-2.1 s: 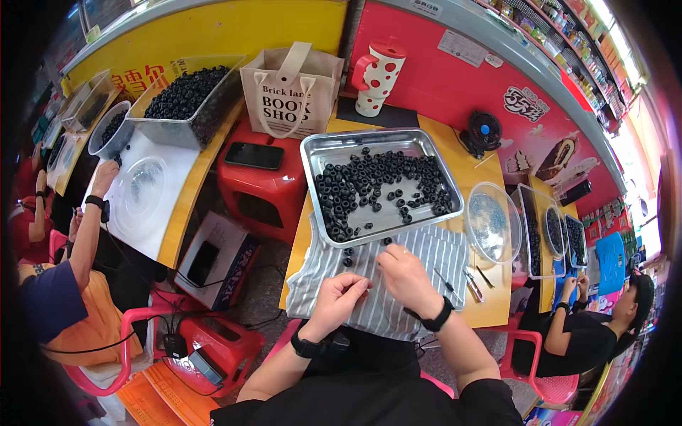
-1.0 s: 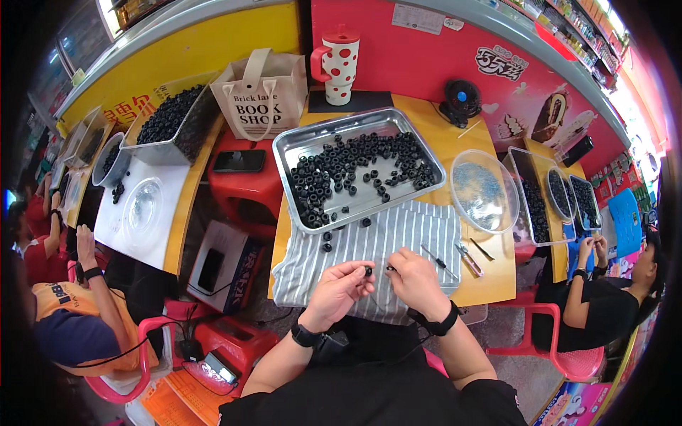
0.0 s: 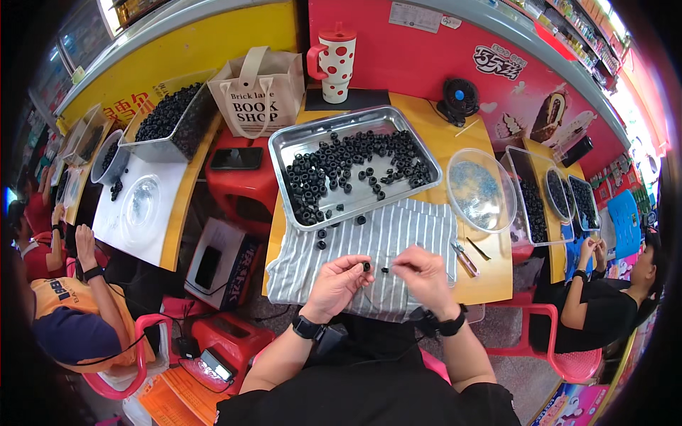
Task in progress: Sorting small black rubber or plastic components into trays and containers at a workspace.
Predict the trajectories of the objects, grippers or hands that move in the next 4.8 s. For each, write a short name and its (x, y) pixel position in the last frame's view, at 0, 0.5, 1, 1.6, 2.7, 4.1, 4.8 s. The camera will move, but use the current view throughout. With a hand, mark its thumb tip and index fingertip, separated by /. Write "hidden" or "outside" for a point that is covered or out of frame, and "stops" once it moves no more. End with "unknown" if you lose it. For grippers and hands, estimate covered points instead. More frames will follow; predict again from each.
left hand: (357, 267)/(368, 259) (359, 270)/(370, 261) (356, 268)/(365, 258) (359, 270)/(369, 261) (365, 276)/(375, 268) (368, 279)/(378, 270) (355, 267)/(370, 271)
right hand: (395, 269)/(396, 264) (376, 277)/(372, 267) (398, 272)/(398, 265) (379, 276)/(376, 269) (376, 284)/(377, 281) (373, 287)/(384, 283) (374, 290)/(387, 291)

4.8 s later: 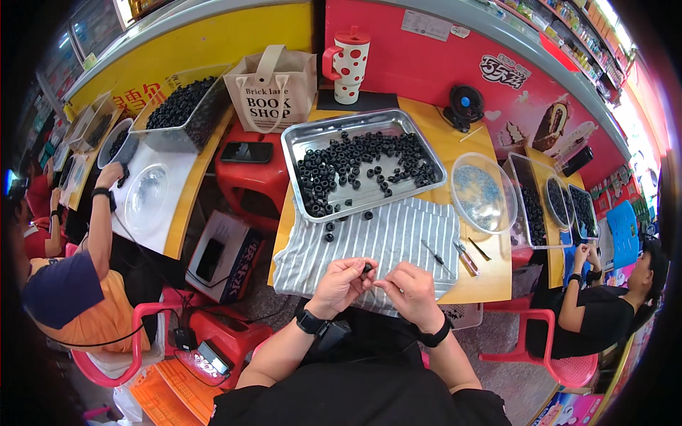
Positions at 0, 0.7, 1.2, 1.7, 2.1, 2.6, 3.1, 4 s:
black rubber ring: (368, 267) (399, 269) hidden hidden hidden hidden hidden hidden
black rubber ring: (368, 215) (368, 215) (368, 215) (368, 216) (376, 247) stops
left hand: (361, 261)/(375, 265) (364, 268)/(377, 260) (367, 268)/(381, 260) (367, 268)/(383, 263) (340, 253)/(350, 244) (310, 185)/(304, 180) (302, 185)/(298, 178) (303, 184)/(300, 180)
right hand: (379, 283)/(391, 284) (404, 274)/(405, 264) (472, 241)/(473, 228) (377, 233)/(372, 226) (399, 233)/(398, 223) (416, 196)/(414, 191) (412, 211)/(409, 208) (351, 189)/(366, 177)

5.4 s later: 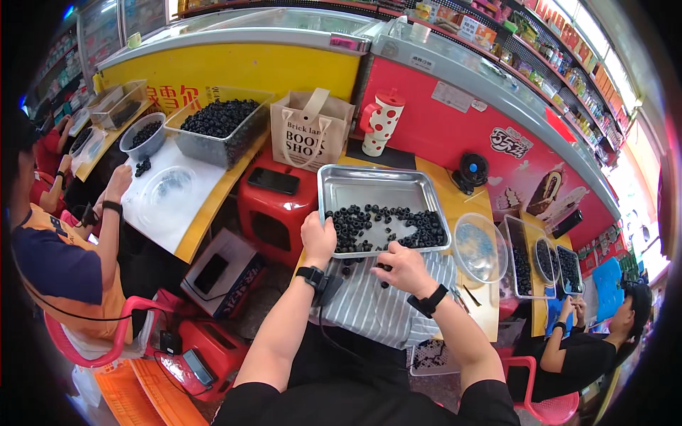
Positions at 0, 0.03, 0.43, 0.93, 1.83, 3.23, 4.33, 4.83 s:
handful of black rubber parts: (385, 266) (385, 267) (377, 273) (386, 282) stops
left hand: (329, 218)/(325, 216) (330, 217)/(326, 216) (328, 224)/(322, 221) (362, 287)/(354, 262) (367, 301)/(374, 274) (358, 293)/(359, 281) (380, 315)/(384, 311) (380, 319)/(384, 314)
right hand: (375, 270)/(385, 264) (375, 272)/(386, 267) (376, 280)/(380, 271) (405, 305)/(411, 291) (390, 310)/(392, 303) (405, 309)/(407, 296) (394, 315)/(399, 310) (412, 309)/(416, 308)

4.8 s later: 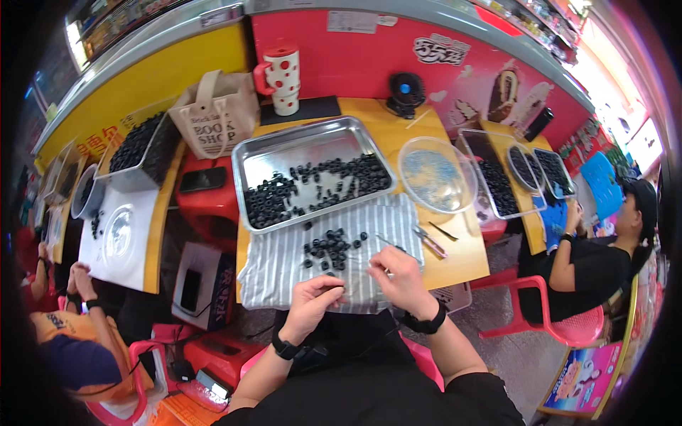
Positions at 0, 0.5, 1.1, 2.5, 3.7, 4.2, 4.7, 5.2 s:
black rubber ring: hidden hidden (331, 275) (344, 279) (340, 290) stops
left hand: (340, 289)/(344, 281) (350, 283)/(355, 277) (332, 282)/(329, 269) (341, 288)/(345, 277) (349, 298)/(335, 293) (341, 295)/(342, 285) stops
right hand: (371, 269)/(375, 266) (427, 208)/(428, 202) (428, 206)/(425, 202) (356, 278)/(352, 275) (349, 289)/(346, 287) (351, 289)/(347, 287) (345, 291)/(346, 289) (355, 283)/(355, 283)

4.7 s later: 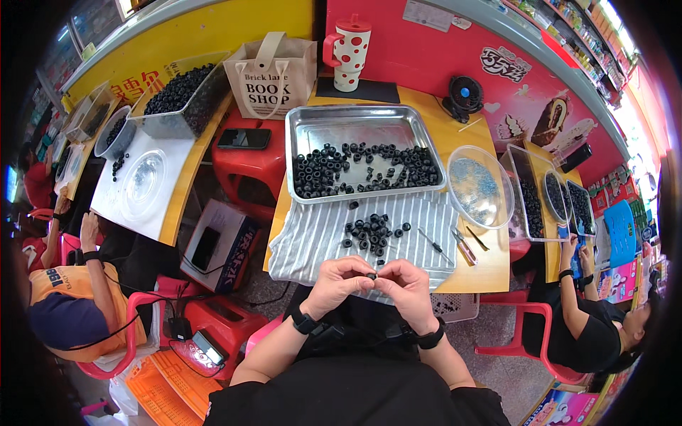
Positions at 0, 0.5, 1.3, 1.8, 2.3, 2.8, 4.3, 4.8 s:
black rubber ring: (372, 276) (374, 275) (366, 259) (377, 264) (377, 266) (376, 265) (371, 271) (369, 270)
left hand: (370, 281)/(371, 275) (371, 277)/(375, 272) (359, 258)/(371, 251) (370, 265)/(380, 256) (372, 268)/(382, 259) (372, 268)/(380, 259) (367, 278)/(380, 263) (365, 276)/(379, 265)
right hand: (378, 278)/(380, 276) (389, 272)/(389, 272) (389, 265)/(389, 262) (389, 268)/(385, 265) (385, 267)/(383, 267) (384, 267)/(384, 267) (370, 274)/(381, 280) (367, 276)/(377, 280)

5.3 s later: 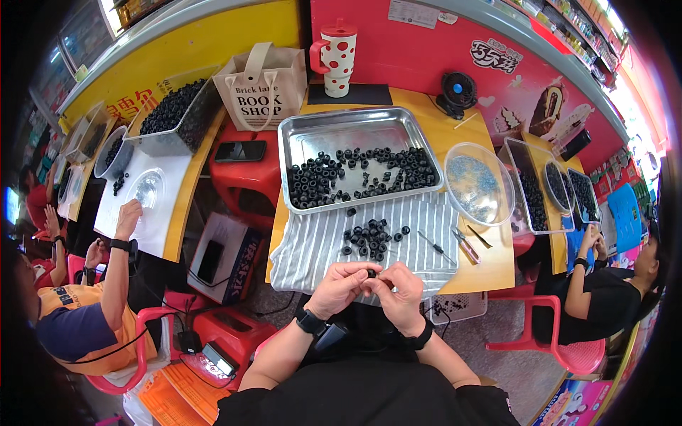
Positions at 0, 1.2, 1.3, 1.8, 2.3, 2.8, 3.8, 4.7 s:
right hand: (371, 281)/(378, 283) (372, 283)/(370, 275) (372, 282)/(371, 275) (372, 280)/(373, 274) (378, 276)/(375, 269) (374, 281)/(374, 273) (374, 285)/(377, 280) (384, 275)/(388, 272)

